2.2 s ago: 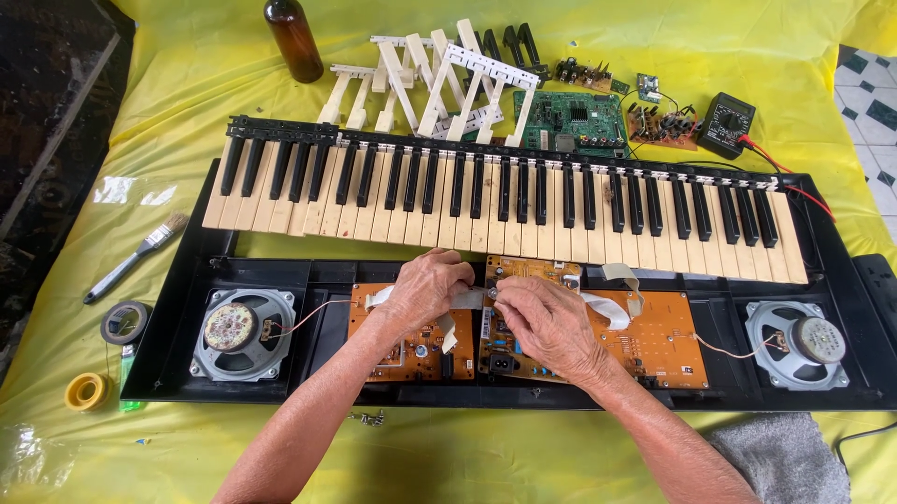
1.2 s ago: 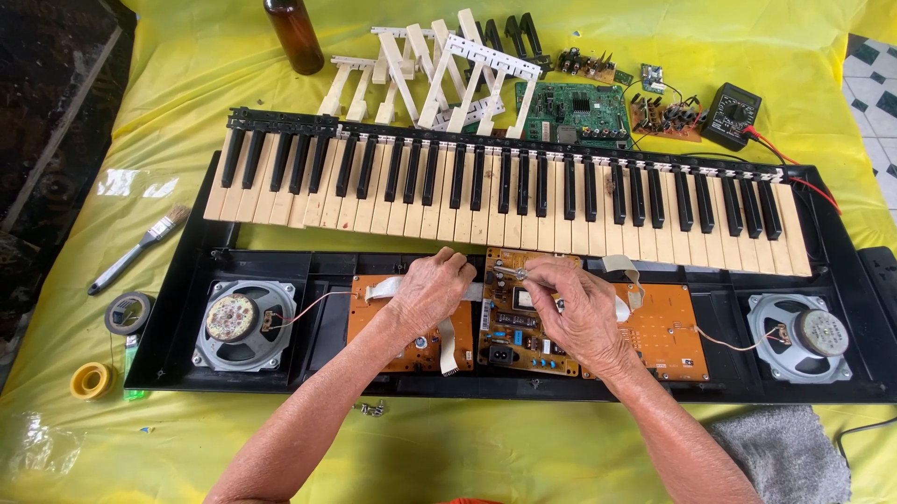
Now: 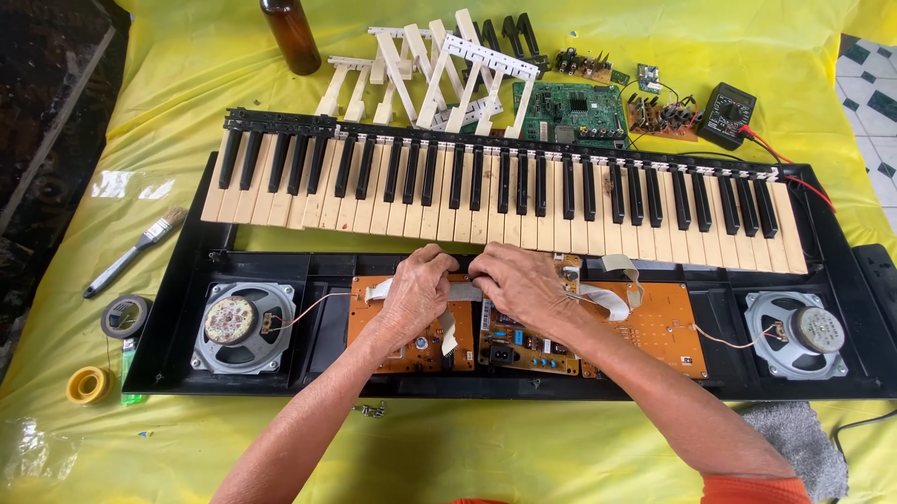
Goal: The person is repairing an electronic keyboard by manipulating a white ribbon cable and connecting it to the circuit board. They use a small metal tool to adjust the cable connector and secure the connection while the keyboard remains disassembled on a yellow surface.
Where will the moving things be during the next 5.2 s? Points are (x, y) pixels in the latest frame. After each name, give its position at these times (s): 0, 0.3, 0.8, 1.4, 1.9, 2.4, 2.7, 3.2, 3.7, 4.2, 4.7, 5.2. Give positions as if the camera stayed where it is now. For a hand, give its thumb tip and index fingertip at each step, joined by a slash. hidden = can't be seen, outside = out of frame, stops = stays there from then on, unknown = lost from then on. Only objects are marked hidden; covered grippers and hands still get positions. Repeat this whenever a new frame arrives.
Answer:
left hand: (440, 274)/(453, 270) (439, 283)/(456, 252) (443, 286)/(460, 256) (445, 281)/(459, 257) (445, 282)/(459, 257) (442, 282)/(457, 260) stops
right hand: (481, 276)/(478, 275) (468, 277)/(478, 276) (476, 277)/(479, 274) (480, 269)/(476, 272) (487, 293)/(483, 274) (484, 284)/(481, 275) (483, 266)/(478, 270) (484, 272)/(478, 278) (487, 276)/(489, 276) (486, 277)/(487, 276) (482, 277)/(477, 279) (477, 275)/(475, 271)

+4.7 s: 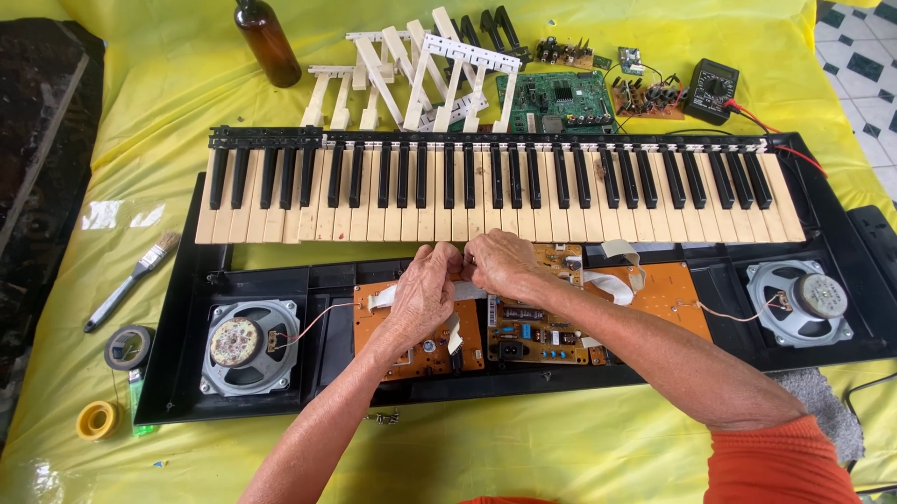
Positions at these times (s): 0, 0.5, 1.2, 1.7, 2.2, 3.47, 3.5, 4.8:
left hand: (443, 282)/(456, 262) (444, 282)/(453, 264) (445, 284)/(454, 267) (444, 285)/(452, 269) (446, 286)/(456, 278) (455, 276)/(467, 282) (454, 276)/(467, 282) (456, 284)/(462, 287)
right hand: (482, 274)/(478, 277) (477, 272)/(475, 269) (475, 271)/(468, 275) (479, 270)/(475, 269) (481, 266)/(467, 264) (493, 286)/(492, 273) (493, 286)/(491, 274) (458, 284)/(466, 287)

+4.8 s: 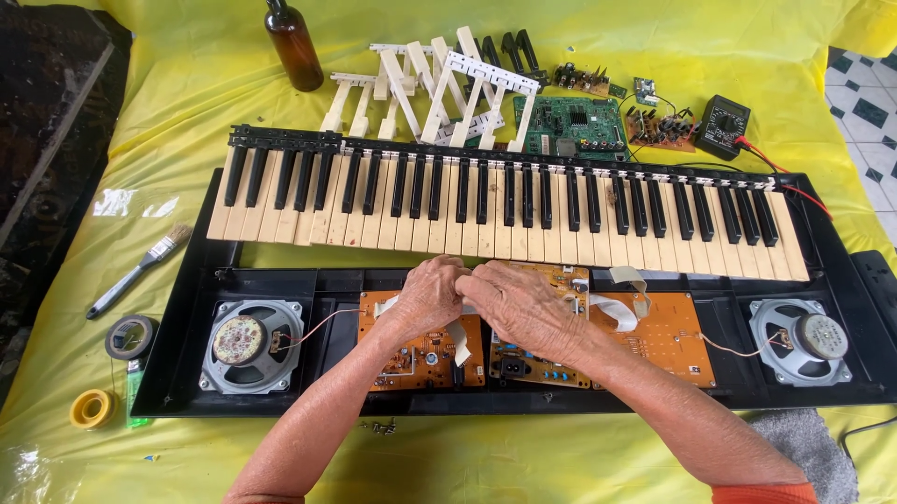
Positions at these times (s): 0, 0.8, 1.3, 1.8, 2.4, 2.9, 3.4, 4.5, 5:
white ribbon cable: (467, 308) (472, 306) (474, 303) (477, 302) (477, 304) (479, 303) (485, 304) (478, 306) (478, 307)
left hand: (459, 294)/(464, 298) (456, 294)/(456, 294) (461, 288)/(471, 290) (464, 288)/(472, 287) (462, 295)/(470, 285) (464, 295)/(470, 281) (468, 287)/(475, 279) (459, 294)/(463, 284) (456, 293)/(466, 284)
right hand: (464, 294)/(472, 297) (475, 284)/(482, 282) (491, 280)/(493, 273) (497, 285)/(497, 281) (494, 290)/(492, 286) (507, 296)/(500, 292) (597, 273)/(597, 269) (582, 322)/(595, 342) (576, 329)/(600, 343)

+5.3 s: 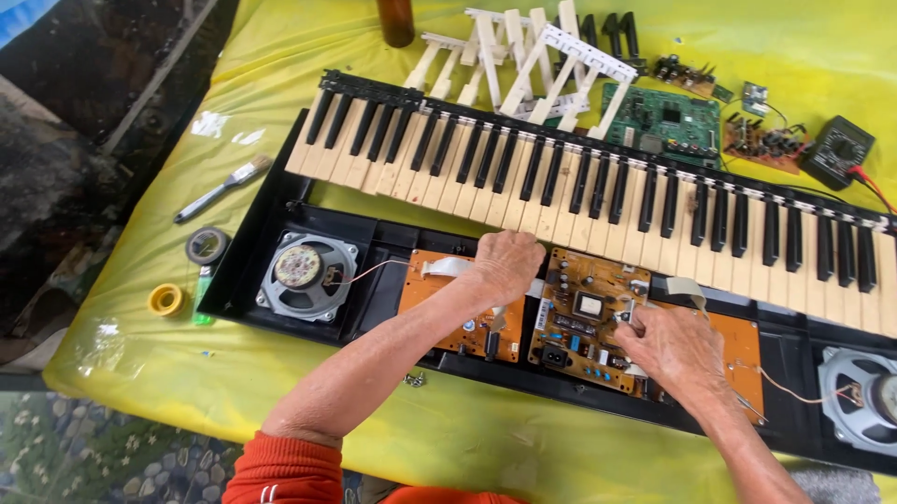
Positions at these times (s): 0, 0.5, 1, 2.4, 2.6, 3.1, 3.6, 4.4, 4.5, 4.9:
small metal tweezers: (746, 402) (742, 401) (742, 400) (642, 303) (612, 281) (583, 279) (585, 277) (590, 278) (588, 277) (581, 278)
right hand: (626, 328)/(652, 352) (623, 326)/(648, 352) (624, 328)/(645, 350) (631, 309)/(620, 279) (604, 288)/(596, 263) (574, 286)/(571, 266) (577, 279)/(574, 262) stops

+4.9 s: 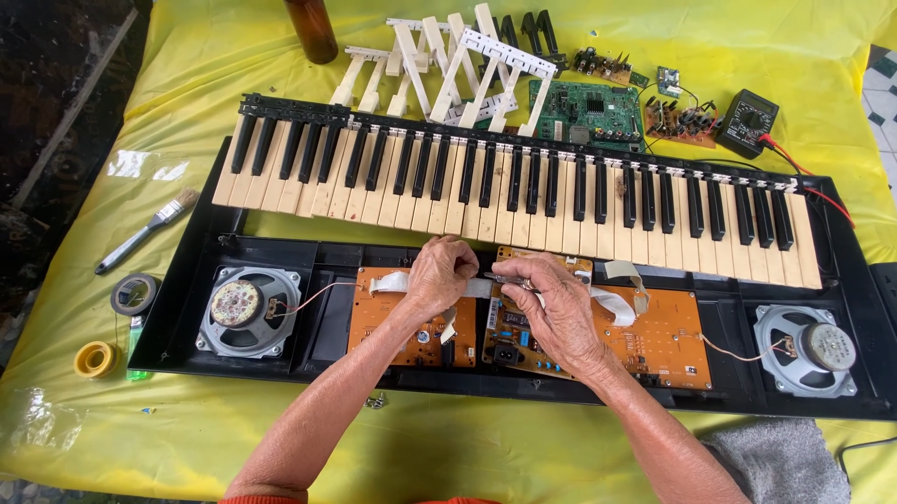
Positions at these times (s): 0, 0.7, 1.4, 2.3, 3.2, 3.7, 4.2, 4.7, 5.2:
small metal tweezers: (509, 280) (504, 276) (511, 274) hidden (570, 286) (590, 300) (604, 294) (614, 297) (612, 306)
white ribbon cable: (475, 288) (477, 290) (475, 288) (471, 290) (465, 292) (476, 289) (474, 291) (404, 284) (404, 286)
left hand: (471, 270)/(475, 270) (474, 274)/(478, 274) (471, 273)/(475, 272) (462, 267)/(474, 269) (456, 265)/(476, 250) (474, 274)/(476, 271) (458, 286)/(457, 285) (484, 306)/(487, 283) (480, 308)/(478, 309)
right hand: (508, 282)/(498, 266) (503, 276)/(493, 260) (509, 274)/(499, 258) (507, 262)/(493, 256) (478, 267)/(482, 269) (502, 307)/(503, 300) (509, 308)/(511, 303) (513, 308)/(512, 304) (514, 314)/(515, 311)

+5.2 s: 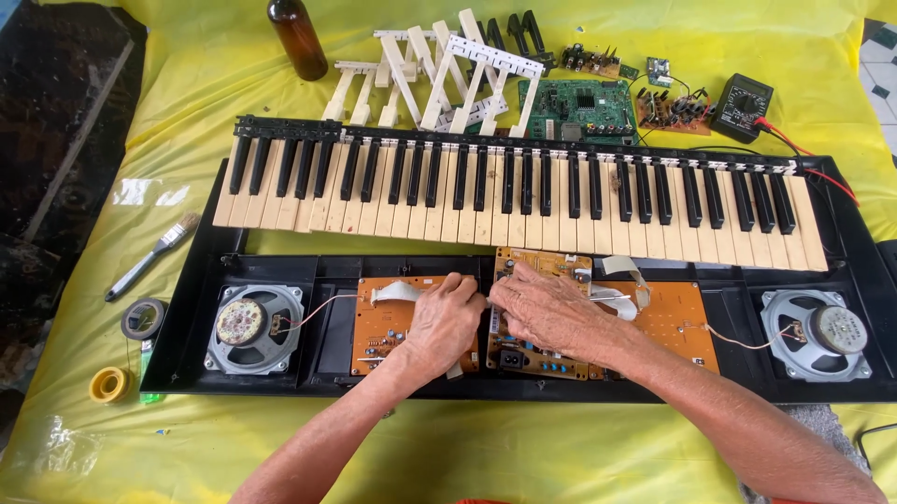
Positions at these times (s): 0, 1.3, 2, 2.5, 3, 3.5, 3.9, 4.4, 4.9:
small metal tweezers: (607, 298) (560, 256) (571, 267) (559, 260) (541, 262) (520, 263) (502, 264) stops
white ribbon cable: (401, 291) (462, 295) (459, 297) (464, 293) (470, 292) (468, 293) stops
left hand: (477, 308)/(476, 309) (453, 289)/(456, 277) (458, 280)/(456, 274) (468, 266)/(471, 271) (471, 273)/(469, 275) (450, 286)/(446, 297) (445, 295)/(435, 301) stops
right hand: (511, 312)/(512, 309) (481, 275)/(477, 275) (489, 291)/(484, 293) (479, 261)/(466, 250) (486, 256)/(473, 260) (496, 261)/(481, 256) (516, 278)/(510, 256) (514, 280)/(512, 265) (507, 266)/(510, 264)

